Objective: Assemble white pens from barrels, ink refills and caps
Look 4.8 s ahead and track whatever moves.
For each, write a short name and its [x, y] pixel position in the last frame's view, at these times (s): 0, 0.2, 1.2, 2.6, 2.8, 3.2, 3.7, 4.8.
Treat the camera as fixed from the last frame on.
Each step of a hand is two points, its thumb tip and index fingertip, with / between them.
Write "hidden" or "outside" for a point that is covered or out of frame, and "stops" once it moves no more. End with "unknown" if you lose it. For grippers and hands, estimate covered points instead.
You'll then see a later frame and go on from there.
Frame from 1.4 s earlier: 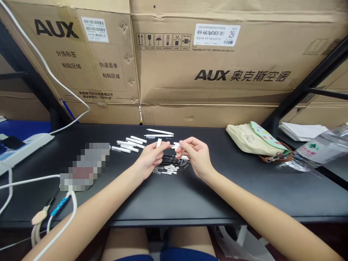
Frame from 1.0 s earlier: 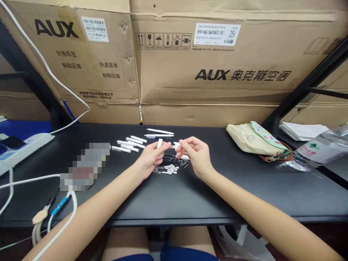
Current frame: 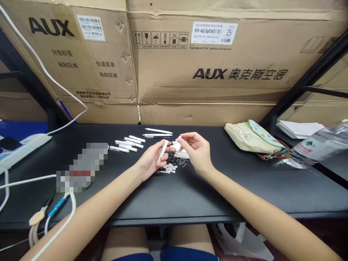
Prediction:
white pen barrel: [163, 150] [165, 159] [167, 155] [149, 137] [166, 153] [166, 156] [144, 137] [143, 139]
left hand: [168, 141]/[173, 145] [176, 147]/[180, 150] [176, 144]/[178, 144] [147, 133]/[145, 133] [161, 138]/[158, 137] [172, 144]/[168, 140] [140, 132]/[141, 133] [139, 127]/[139, 129]
right hand: [178, 140]/[180, 138] [179, 138]/[181, 139] [180, 140]/[174, 141] [183, 136]/[182, 140] [182, 137]/[181, 140] [182, 137]/[182, 141] [182, 137]/[181, 141] [169, 143]/[166, 142]

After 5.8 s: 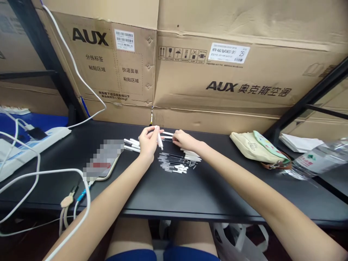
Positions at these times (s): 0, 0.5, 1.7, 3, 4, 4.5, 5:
white pen barrel: [159, 138] [174, 146] [174, 150] [178, 162] [175, 157] [176, 161] [176, 161]
black ink refill: hidden [190, 139] [186, 135] [190, 148] [188, 141] [189, 148] [188, 149]
left hand: [160, 127]/[157, 129] [184, 144]/[183, 143] [187, 143]/[182, 141] [192, 153]/[190, 151] [187, 147]/[186, 144] [191, 153]/[188, 151] [191, 152]/[188, 151]
right hand: [175, 141]/[174, 143] [200, 134]/[198, 135] [203, 167]/[200, 170] [197, 140]/[197, 140] [200, 139]/[199, 140] [204, 133]/[203, 137] [204, 133]/[203, 138]

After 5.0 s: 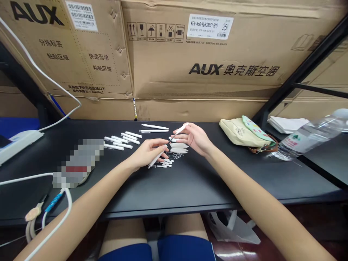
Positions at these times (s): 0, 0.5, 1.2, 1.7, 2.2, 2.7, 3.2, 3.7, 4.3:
white pen barrel: [156, 158] [155, 157] [159, 150] [160, 150] [160, 152] [155, 139] [152, 133] stops
white tapered pen cap: [180, 129] [174, 136] [175, 142] [175, 144] [174, 148] [170, 136] [167, 144] stops
left hand: [171, 147]/[170, 145] [171, 146]/[169, 143] [170, 149]/[170, 148] [171, 150]/[171, 149] [172, 155]/[171, 152] [163, 137]/[157, 136] [143, 128]/[140, 125] [146, 127]/[143, 126] [146, 127]/[143, 125]
right hand: [184, 124]/[184, 129] [177, 132]/[178, 133] [176, 145]/[176, 144] [174, 146]/[176, 149] [173, 140]/[184, 154] [174, 133]/[175, 136] [166, 146]/[165, 146] stops

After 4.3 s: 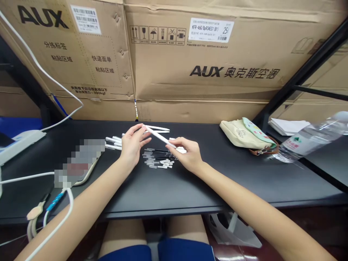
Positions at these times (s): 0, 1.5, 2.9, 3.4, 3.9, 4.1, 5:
white tapered pen cap: [170, 144] [161, 131] [165, 131] stops
white pen barrel: [114, 147] [114, 147] [114, 147] [118, 148] [122, 163] [127, 176] [161, 154]
small white pen clicker: hidden hidden [160, 169] [167, 152] [170, 149] [172, 146] [175, 141]
left hand: [147, 127]/[144, 126] [144, 130]/[142, 128] [155, 167]/[157, 169] [120, 150]/[124, 151] [131, 147]/[130, 151] [137, 156]/[137, 151] [170, 147]/[170, 146]
right hand: [168, 146]/[168, 146] [162, 130]/[160, 131] [166, 169]/[167, 172] [171, 153]/[172, 157] [172, 151]/[174, 151] [174, 148]/[177, 148] [177, 144]/[178, 142]

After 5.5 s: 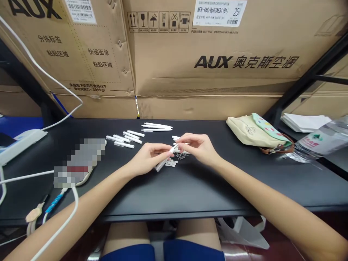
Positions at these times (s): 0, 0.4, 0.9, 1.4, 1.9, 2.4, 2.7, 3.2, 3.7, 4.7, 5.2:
white pen barrel: [165, 159] [167, 161] [166, 159] [159, 146] [163, 151] [137, 129] [162, 149] [156, 139] [159, 144] [149, 134] [164, 152]
left hand: [174, 154]/[178, 153] [175, 154]/[178, 152] [173, 149]/[172, 147] [156, 134]/[155, 132] [168, 146]/[166, 139] [137, 124]/[134, 125] [167, 145]/[165, 136] [151, 131]/[151, 129] [159, 136]/[157, 130] [147, 129]/[146, 127] [167, 145]/[166, 139]
right hand: [178, 146]/[176, 145] [178, 144]/[179, 143] [175, 151]/[169, 146] [185, 137]/[182, 135] [179, 143]/[179, 143] [175, 151]/[172, 152] [174, 153]/[172, 153] [172, 153]/[171, 155] [175, 149]/[174, 151] [180, 144]/[178, 146] [179, 144]/[179, 146]

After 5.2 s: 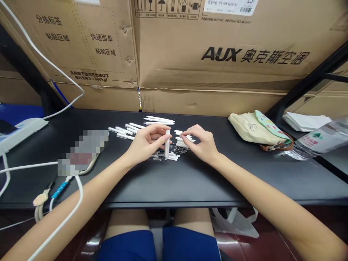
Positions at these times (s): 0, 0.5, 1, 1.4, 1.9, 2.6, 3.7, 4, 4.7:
white pen barrel: [167, 144] [169, 146] [146, 122] [169, 147] [157, 130] [167, 145] [150, 135] [149, 134] [147, 134]
left hand: [172, 137]/[170, 130] [174, 140]/[171, 133] [146, 119]/[146, 120] [175, 142]/[174, 136] [156, 125]/[155, 122] [172, 138]/[170, 131] [152, 122]/[149, 120] stops
right hand: [183, 136]/[182, 139] [184, 136]/[183, 139] [184, 137]/[182, 140] [184, 136]/[183, 139] [184, 137]/[183, 139] [186, 136]/[183, 138] [169, 143]/[165, 144] [167, 140]/[163, 139] [165, 133]/[164, 131]

